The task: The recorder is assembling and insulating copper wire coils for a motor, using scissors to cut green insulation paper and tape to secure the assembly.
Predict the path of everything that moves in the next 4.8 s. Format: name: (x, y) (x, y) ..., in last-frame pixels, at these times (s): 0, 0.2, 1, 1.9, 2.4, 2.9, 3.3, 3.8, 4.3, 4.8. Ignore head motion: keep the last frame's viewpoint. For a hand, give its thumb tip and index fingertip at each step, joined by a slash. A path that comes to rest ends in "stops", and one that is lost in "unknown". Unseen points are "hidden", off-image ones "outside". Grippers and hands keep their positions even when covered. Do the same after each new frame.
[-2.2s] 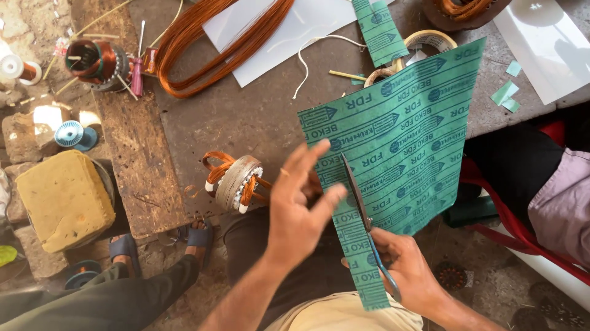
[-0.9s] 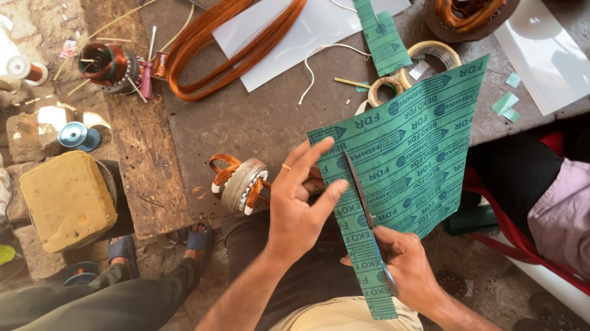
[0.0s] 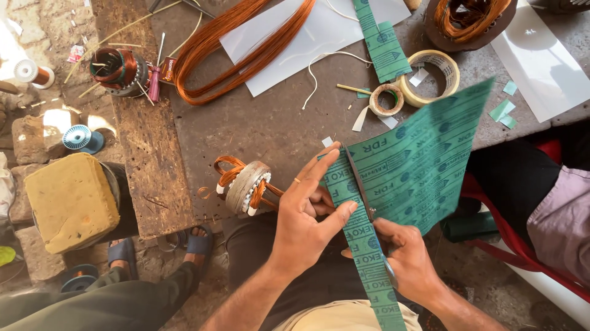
blue-handled scissors: (370, 212) (371, 218) (355, 256) (430, 208) (407, 199) (396, 201) (396, 203) (411, 208) (391, 220) (389, 208)
large green insulation paper sheet: (417, 161) (417, 162) (473, 44) (342, 42) stops
long green insulation paper strip: (363, 241) (359, 246) hidden (376, 114) (345, 163) (347, 169) (346, 169) (352, 158) (403, 166) (363, 156)
left hand: (351, 209)/(337, 154) (348, 189)/(354, 146) (338, 16)/outside (354, 207)/(339, 211) (330, 222)/(324, 219) (315, 199)/(315, 180) (326, 204)/(325, 198) (343, 259)/(342, 255) (339, 250)/(341, 240) (338, 251)/(338, 248)
right hand: (352, 253)/(360, 247) (352, 260)/(361, 253) (337, 293)/(354, 281) (381, 233)/(388, 214) (364, 224)/(373, 211) (361, 230)/(369, 216) (361, 230)/(368, 216) (365, 233)/(373, 217) (346, 241)/(362, 218) (356, 231)/(359, 211)

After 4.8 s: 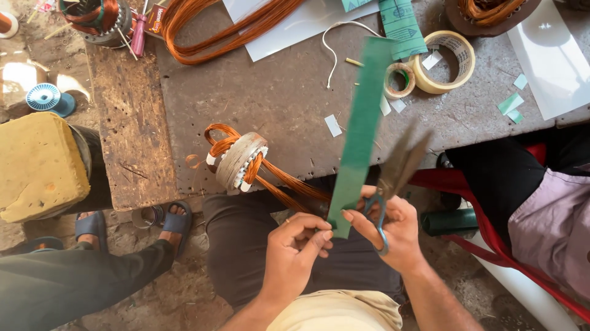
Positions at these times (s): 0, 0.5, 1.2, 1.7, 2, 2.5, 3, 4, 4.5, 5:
blue-handled scissors: (383, 191) (379, 195) (392, 200) (394, 205) (394, 207) (395, 207) (396, 207) (352, 258) (355, 258) (357, 258)
long green insulation paper strip: (361, 136) (302, 148) (317, 142) (320, 144) (323, 146) (323, 146) (325, 144) (324, 125) (325, 129) (331, 125)
left hand: (329, 233)/(329, 230) (327, 230)/(320, 216) (326, 231)/(331, 219) (325, 231)/(332, 222) (326, 232)/(333, 223) (327, 234)/(333, 225) (328, 234)/(335, 222) (329, 208)/(327, 205) (331, 207)/(329, 203) (333, 206)/(333, 200)
right hand: (348, 214)/(352, 193) (343, 226)/(349, 208) (347, 226)/(357, 208) (348, 229)/(358, 211) (348, 230)/(358, 213) (349, 231)/(359, 213) (349, 230)/(359, 213) (330, 291)/(342, 278) (333, 286)/(348, 282) (336, 284)/(351, 282)

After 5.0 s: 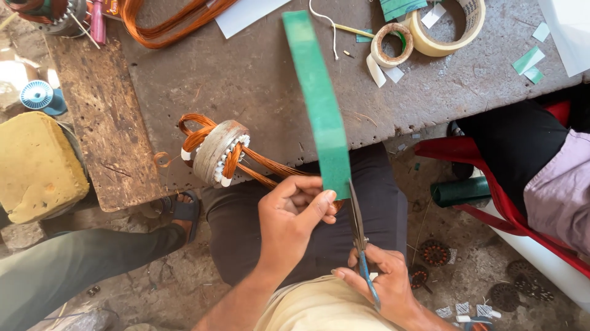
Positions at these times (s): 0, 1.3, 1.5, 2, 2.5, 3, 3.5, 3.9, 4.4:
blue-handled scissors: (360, 244) (364, 237) (364, 238) (363, 233) (366, 230) (368, 227) (365, 229) (369, 226) (373, 226)
long green insulation paper strip: (321, 104) (335, 90) (333, 87) (338, 99) (343, 102) (350, 117) (342, 119) (353, 138) (359, 153)
left hand: (328, 194)/(328, 188) (349, 188)/(349, 131) (349, 189)/(348, 131) (353, 197)/(351, 142) (359, 209)/(357, 154) (362, 218)/(359, 157) (357, 200)/(353, 144) (360, 212)/(358, 154) (366, 223)/(364, 162)
right hand: (339, 272)/(354, 268) (338, 266)/(355, 261) (339, 264)/(357, 263) (339, 263)/(357, 257) (341, 263)/(359, 254) (342, 262)/(359, 251) (338, 263)/(355, 253) (340, 261)/(352, 249) (345, 259)/(350, 242)

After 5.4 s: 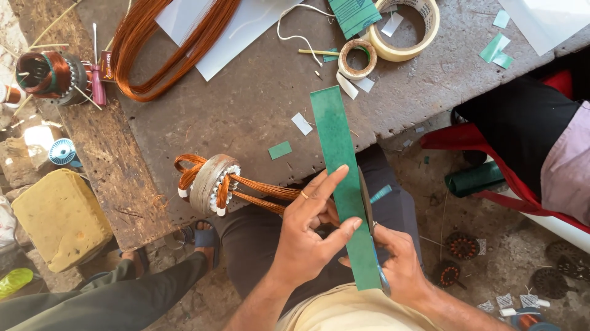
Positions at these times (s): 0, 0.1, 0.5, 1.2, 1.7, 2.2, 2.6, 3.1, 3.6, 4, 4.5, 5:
blue-handled scissors: (372, 226) (373, 226) (373, 229) (372, 222) (376, 222) (378, 223) (392, 217) (402, 219) (390, 200) (388, 204) (371, 206) (346, 237)
long green insulation paper strip: (347, 188) (347, 187) (346, 190) (352, 205) (361, 228) (364, 228) (351, 221) (307, 189) (325, 174) (315, 149) (276, 103) (262, 96)
left hand: (355, 224)/(344, 171) (355, 225)/(344, 172) (353, 210)/(343, 160) (355, 220)/(347, 171) (362, 222)/(351, 166) (366, 227)/(357, 170) (353, 218)/(335, 160) (306, 192)/(233, 138) (345, 246)/(342, 239) (322, 207)/(320, 185) (315, 208)/(300, 165) (311, 195)/(282, 139)
right hand: (346, 263)/(349, 238) (346, 262)/(349, 239) (347, 267)/(351, 244) (348, 257)/(350, 237) (346, 260)/(353, 233) (353, 256)/(356, 240) (364, 249)/(364, 238) (362, 254)/(368, 236) (364, 245)/(360, 227) (350, 237)/(355, 220) (340, 240)/(347, 233) (327, 277)/(340, 257)

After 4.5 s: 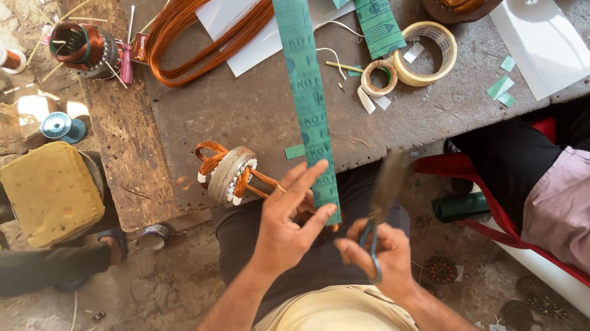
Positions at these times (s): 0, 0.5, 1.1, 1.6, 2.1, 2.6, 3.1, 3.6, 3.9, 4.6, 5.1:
blue-handled scissors: (376, 217) (349, 243) (351, 242) (351, 236) (356, 231) (357, 230) (364, 227) (388, 225) (382, 222) (398, 210) (376, 215)
long green insulation paper strip: (311, 106) (301, 97) (297, 91) (303, 94) (322, 130) (322, 126) (319, 135) (325, 151) (335, 196) (315, 127) (301, 124)
left hand: (331, 210)/(325, 166) (330, 196)/(313, 139) (330, 193)/(313, 135) (336, 204)/(319, 142) (343, 213)/(328, 152) (345, 215)/(330, 155) (343, 225)/(328, 169) (331, 201)/(324, 163) (319, 172)/(311, 150) (307, 207)/(323, 190) (324, 208)/(319, 176)
right hand: (343, 246)/(350, 240) (327, 279)/(341, 262) (329, 273)/(349, 263) (330, 269)/(347, 255) (334, 267)/(351, 249) (333, 263)/(353, 252) (339, 255)/(350, 245) (344, 242)/(355, 225) (344, 243)/(353, 224) (348, 234)/(357, 214) (339, 238)/(347, 230)

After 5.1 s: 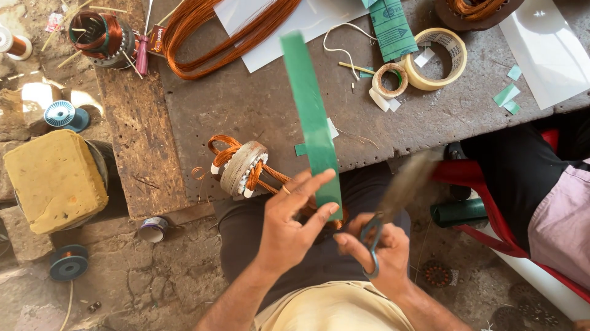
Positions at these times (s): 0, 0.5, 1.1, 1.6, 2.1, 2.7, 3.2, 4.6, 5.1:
blue-handled scissors: (381, 217) (347, 244) (349, 242) (352, 236) (355, 229) (358, 224) (359, 229) (385, 218) (406, 195)
long green insulation paper strip: (314, 124) (309, 120) (307, 114) (314, 105) (326, 125) (331, 121) (327, 132) (329, 167) (223, 242)
left hand: (333, 208)/(330, 176) (330, 198)/(321, 152) (330, 196)/(322, 150) (338, 205)/(332, 158) (345, 214)/(341, 168) (349, 225)/(345, 173) (347, 205)/(342, 158) (346, 219)/(307, 150) (335, 243)/(336, 192)
right hand: (343, 239)/(352, 231) (324, 277)/(340, 261) (327, 269)/(347, 263) (329, 266)/(348, 255) (332, 262)/(349, 249) (333, 256)/(342, 235) (332, 260)/(346, 244) (351, 241)/(354, 235) (357, 230)/(368, 213)

